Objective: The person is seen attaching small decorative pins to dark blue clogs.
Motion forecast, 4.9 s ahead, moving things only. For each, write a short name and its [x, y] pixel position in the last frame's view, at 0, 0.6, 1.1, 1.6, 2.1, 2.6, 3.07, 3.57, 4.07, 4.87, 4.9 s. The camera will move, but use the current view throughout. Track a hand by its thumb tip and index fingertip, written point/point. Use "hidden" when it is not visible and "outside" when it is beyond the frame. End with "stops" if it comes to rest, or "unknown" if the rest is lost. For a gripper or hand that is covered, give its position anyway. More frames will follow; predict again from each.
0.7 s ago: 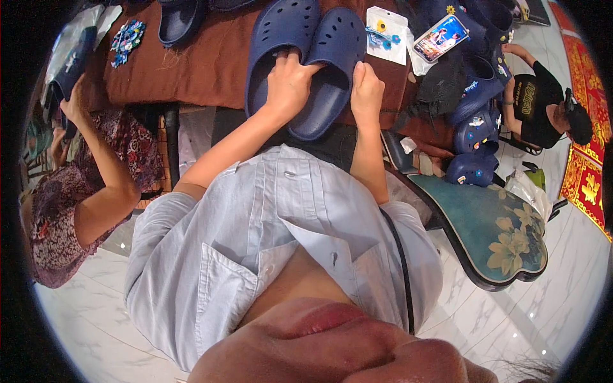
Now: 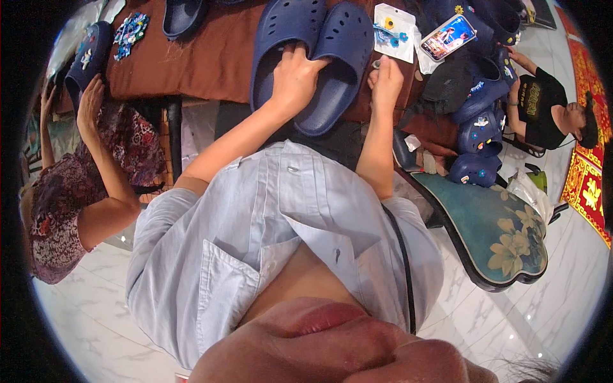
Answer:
blue "Alice" lettering pin: [384, 34] [384, 34] [384, 34] [384, 34] [384, 34] [379, 27] [382, 29] [359, 15] [357, 17] [359, 21] [359, 21]
right hand: [384, 58]/[375, 68] [407, 34]/[411, 41] [390, 39]/[396, 42] [389, 58]/[394, 55] [401, 62]/[408, 56] [382, 31]/[384, 22] [388, 29]/[390, 25] [362, 24]/[367, 23] [355, 29]/[362, 24] [404, 30]/[412, 28] [406, 29]/[414, 27]

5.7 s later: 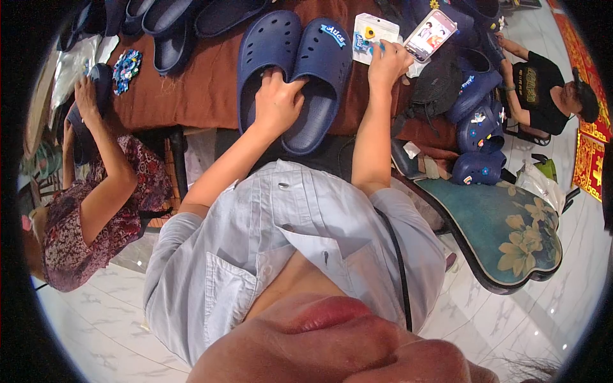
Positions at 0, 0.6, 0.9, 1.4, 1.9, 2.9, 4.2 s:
small round blue pin: [381, 46] [381, 46] [381, 46] [381, 46] [381, 46] [374, 51] [345, 52]
right hand: [375, 47]/[381, 43] [384, 45]/[391, 42] [385, 45]/[392, 43] [381, 39]/[386, 34] [385, 43]/[391, 40] [371, 56]/[373, 45] [346, 49]/[349, 48]

